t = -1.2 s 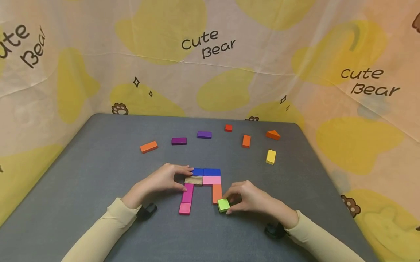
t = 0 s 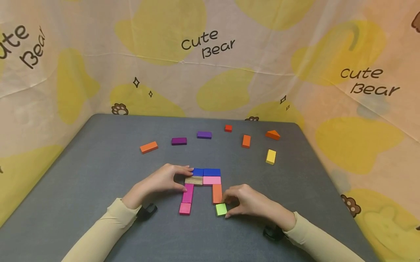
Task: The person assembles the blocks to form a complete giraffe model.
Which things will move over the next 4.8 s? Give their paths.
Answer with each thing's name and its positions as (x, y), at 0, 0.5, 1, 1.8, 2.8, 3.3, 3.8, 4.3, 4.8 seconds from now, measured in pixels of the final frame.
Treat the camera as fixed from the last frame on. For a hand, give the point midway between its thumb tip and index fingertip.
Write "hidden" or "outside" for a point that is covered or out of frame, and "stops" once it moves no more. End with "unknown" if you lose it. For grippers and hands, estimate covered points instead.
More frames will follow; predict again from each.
right hand: (222, 211) (223, 212) (222, 211) (220, 211) (220, 210) (225, 195) (248, 167) (268, 157) (271, 157)

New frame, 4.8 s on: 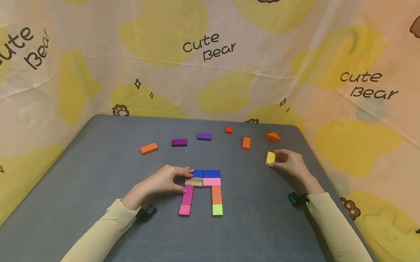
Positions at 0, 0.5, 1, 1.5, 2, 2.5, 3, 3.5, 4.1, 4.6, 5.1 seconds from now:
yellow rectangular block: (270, 159) (270, 158) (270, 158) (262, 159) (251, 159) (240, 163) (234, 169) (230, 172) (227, 174) stops
right hand: (271, 159) (270, 159) (269, 159) (261, 160) (250, 161) (239, 165) (232, 171) (228, 175) (224, 177) stops

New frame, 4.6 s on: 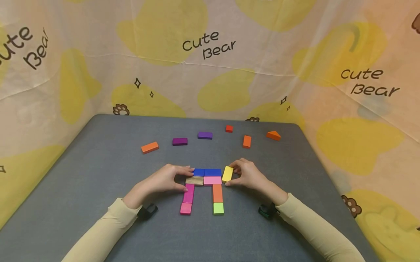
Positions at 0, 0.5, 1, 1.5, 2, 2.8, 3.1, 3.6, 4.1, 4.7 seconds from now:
right hand: (225, 177) (225, 177) (225, 177) (225, 177) (237, 159) (250, 142) (247, 141) (246, 142) (246, 142) (245, 145)

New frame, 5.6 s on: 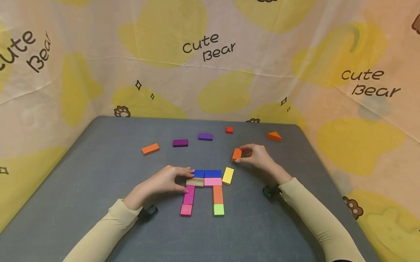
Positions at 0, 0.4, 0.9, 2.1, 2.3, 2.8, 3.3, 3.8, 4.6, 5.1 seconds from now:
orange rectangular block: (237, 154) (233, 157) (231, 160) stops
right hand: (235, 155) (231, 159) (230, 161) (229, 163) (230, 163) (230, 162) (229, 162) (229, 162) (222, 136) (212, 132)

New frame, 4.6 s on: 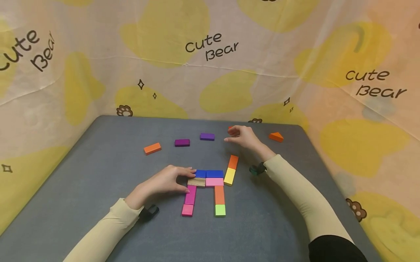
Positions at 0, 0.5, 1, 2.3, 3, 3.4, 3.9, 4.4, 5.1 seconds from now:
violet rectangular block: (207, 137) (207, 137) (206, 136) (208, 139) (210, 142) (211, 141) (211, 141) (214, 139) (231, 142)
right hand: (224, 136) (214, 132) (207, 133) (209, 137) (208, 136) (207, 140) (209, 142) (211, 140) (230, 142)

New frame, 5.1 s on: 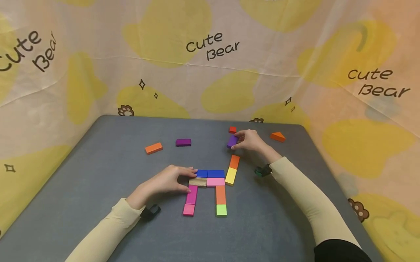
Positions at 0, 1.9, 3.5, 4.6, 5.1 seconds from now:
violet rectangular block: (232, 142) (238, 149) stops
right hand: (231, 142) (236, 149) (235, 149) (202, 135) (191, 139)

